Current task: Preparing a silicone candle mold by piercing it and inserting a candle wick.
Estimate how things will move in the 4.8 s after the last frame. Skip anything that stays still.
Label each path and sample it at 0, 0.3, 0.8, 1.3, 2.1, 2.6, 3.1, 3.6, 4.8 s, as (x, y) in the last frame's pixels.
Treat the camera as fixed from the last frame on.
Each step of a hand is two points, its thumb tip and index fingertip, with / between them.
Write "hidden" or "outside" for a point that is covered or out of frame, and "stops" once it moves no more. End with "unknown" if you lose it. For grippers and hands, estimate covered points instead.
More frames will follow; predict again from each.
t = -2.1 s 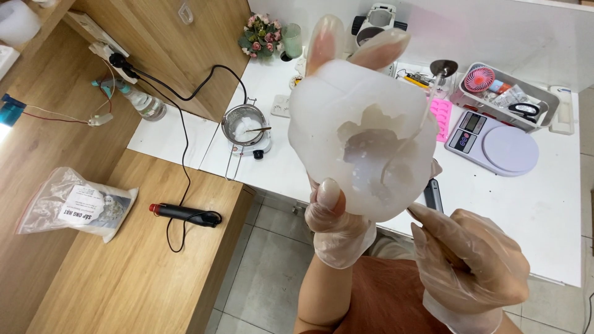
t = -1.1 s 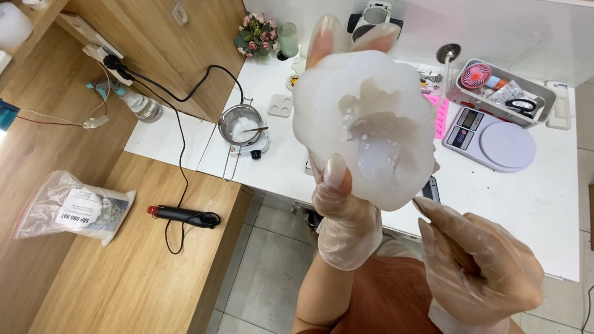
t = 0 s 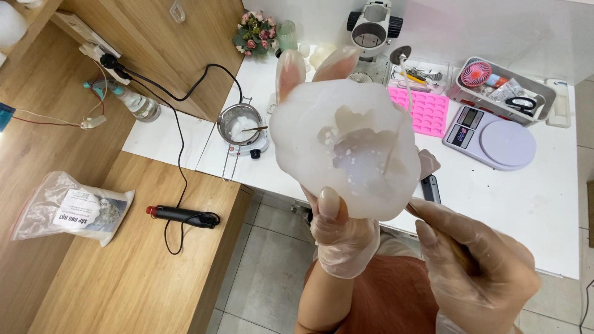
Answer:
translucent white silicone mold: (345, 147) (347, 141) (364, 127) (355, 135) (355, 164) (364, 158) (380, 141) (351, 108) (381, 155)
wooden-handled awl: (438, 232) (437, 224) (444, 219) (428, 217) (440, 237) (428, 231) (424, 169) (408, 106) (437, 141)
candle wick with metal tab: (408, 107) (382, 127) (394, 121) (396, 110) (417, 137) (416, 149) hidden hidden hidden
left hand: (341, 170)/(315, 84) (357, 188)/(315, 72) (382, 200)/(310, 52) (380, 192)/(301, 76) (405, 222)/(315, 86) (396, 209)/(343, 77) (387, 122)/(378, 111) (388, 146)/(352, 91) (393, 190)/(393, 129)
right hand: (422, 221)/(433, 203) (420, 226)/(420, 204) (432, 222)/(425, 201) (423, 223)/(424, 193) (464, 288)/(426, 227) (464, 281)/(422, 227) (441, 186)/(427, 164) (420, 104)/(412, 105) (456, 132)/(432, 132)

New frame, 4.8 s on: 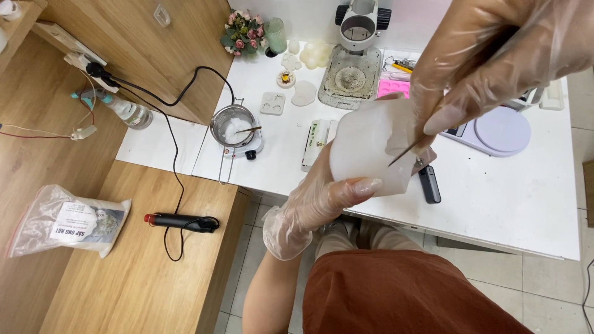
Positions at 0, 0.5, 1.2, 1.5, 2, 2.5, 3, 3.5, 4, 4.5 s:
translucent white silicone mold: (374, 148) (381, 164) (386, 182) (376, 154) (368, 141) (393, 183) (401, 194) (402, 194) stops
wooden-handled awl: (431, 132) (436, 146) (441, 165) (439, 112) (464, 161) (438, 198) (441, 200) (439, 196) stops
candle wick with metal tab: hidden hidden (419, 230) (383, 193) (323, 165) (345, 209) (363, 223) (367, 224) (378, 224) (383, 223)
left hand: (386, 184)/(386, 122) (386, 212)/(393, 142) (368, 215)/(387, 151) (312, 153)/(377, 96) (284, 128)/(360, 92) (308, 142)/(405, 109) (324, 141)/(409, 122) (326, 142)/(404, 123) (325, 147)/(410, 125) (330, 144)/(410, 120)
right hand: (450, 122)/(426, 123) (457, 130)/(429, 136) (456, 145)/(442, 161) (466, 103)/(448, 118) (474, 175)/(459, 153) (439, 228)/(445, 191) (442, 231)/(457, 188) (444, 223)/(459, 186) (439, 221)/(453, 187) (441, 225)/(444, 189)

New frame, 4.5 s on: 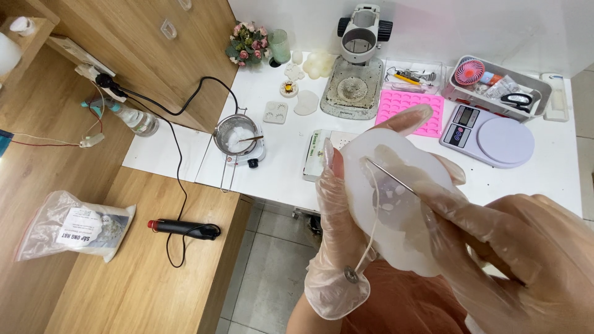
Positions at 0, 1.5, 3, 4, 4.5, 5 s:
translucent white silicone mold: (397, 199) (400, 197) (465, 226) (466, 227) (463, 231) (445, 212)
wooden-handled awl: (427, 201) (446, 222) hidden (480, 275) (479, 279) (467, 247)
candle wick with metal tab: (375, 226) (409, 259) hidden hidden hidden (453, 197)
left hand: (322, 149)/(402, 126) (367, 189)/(410, 119) (512, 282)/(478, 195) (518, 298)/(476, 193) (513, 298)/(473, 195) (525, 263)/(470, 194)
right hand: (433, 229)/(436, 193) (431, 214)/(449, 205) (477, 273)/(483, 241) (487, 282)/(500, 244) (484, 274)/(508, 248) (472, 247)/(491, 230)

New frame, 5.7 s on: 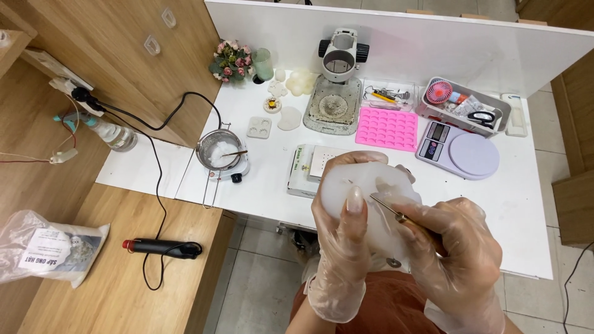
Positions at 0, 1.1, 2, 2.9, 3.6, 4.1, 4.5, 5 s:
translucent white silicone mold: (373, 202) (345, 178) (354, 202) (359, 235) (365, 252) (361, 247) (357, 249) (344, 256)
wooden-handled awl: (403, 219) (408, 100) (389, 100) stops
candle wick with metal tab: (383, 223) (328, 184) (357, 193) (359, 225) (354, 236) (349, 233) (348, 232) (339, 238)
left hand: (359, 187)/(377, 161) (303, 143)/(350, 136) (345, 161)/(357, 168) (348, 193)/(368, 201) (349, 207)/(376, 213) (339, 200)/(378, 214) (335, 197)/(379, 210) (314, 200)/(346, 209)
right hand: (395, 220)/(406, 206) (411, 103)/(411, 99) (381, 165)/(367, 157) (380, 193)/(363, 178) (378, 204)/(382, 207) (384, 197)/(368, 192) (382, 196)/(371, 203) (382, 196)/(373, 186)

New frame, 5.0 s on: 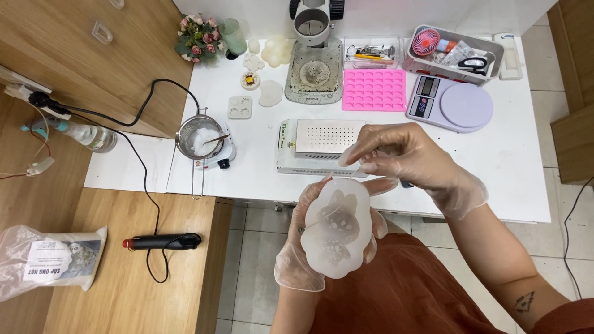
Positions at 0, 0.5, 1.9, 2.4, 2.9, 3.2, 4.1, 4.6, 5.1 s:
translucent white silicone mold: (337, 227) (344, 224) (343, 223) (339, 203) (326, 182) (321, 182) (307, 178) stops
candle wick with metal tab: (328, 212) (335, 209) (334, 209) (326, 190) (321, 175) (322, 173) (308, 167) (308, 174) (309, 176)
left hand: (301, 176)/(335, 180) (318, 175)/(381, 183) (305, 159)/(352, 152) (301, 160)/(337, 143) (314, 159)/(317, 134) (317, 159)/(312, 131) (290, 158)/(298, 133) (289, 159)/(306, 136) (287, 160)/(306, 138)
right hand: (363, 167)/(353, 157) (356, 164)/(355, 165) (369, 171)/(363, 161) (363, 150)/(358, 138) (333, 189)/(333, 184) (332, 180)/(329, 176) (324, 187)/(324, 184) (327, 197)/(328, 191) (324, 196)/(324, 187)

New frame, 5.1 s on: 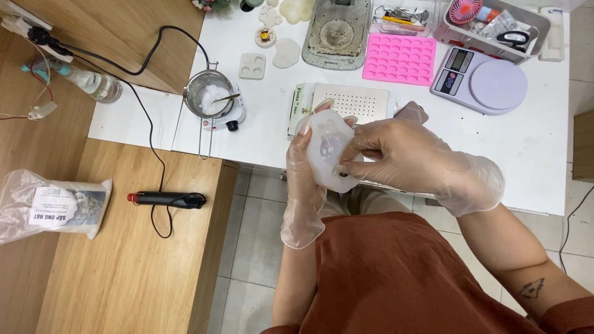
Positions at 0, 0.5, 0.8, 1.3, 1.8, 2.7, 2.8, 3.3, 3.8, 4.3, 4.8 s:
translucent white silicone mold: (329, 150) (326, 143) (324, 138) (319, 135) (321, 140) (325, 142) (325, 142) (331, 141) (340, 128) (336, 103) (340, 107)
candle wick with metal tab: (329, 147) (324, 140) (322, 136) (319, 135) (320, 138) (324, 138) (324, 139) (332, 140) (340, 129) (337, 107) (341, 110)
left hand: (308, 126)/(329, 103) (319, 132)/(304, 109) (324, 129)/(305, 106) (317, 124)/(302, 104) (319, 126)/(305, 108) (324, 130)/(311, 110) (323, 130)/(310, 109) (327, 130)/(316, 109) (337, 128)/(330, 102) (339, 119)/(328, 91) (346, 132)/(343, 99)
right hand: (344, 170)/(344, 160) (342, 169)/(341, 155) (333, 161)/(335, 152) (330, 157)/(339, 153) (330, 159)/(343, 156) (336, 160)/(348, 156) (336, 160)/(347, 154) (358, 142)/(359, 128) (353, 136)/(354, 127) (348, 112)/(356, 109) (359, 114)/(368, 103)

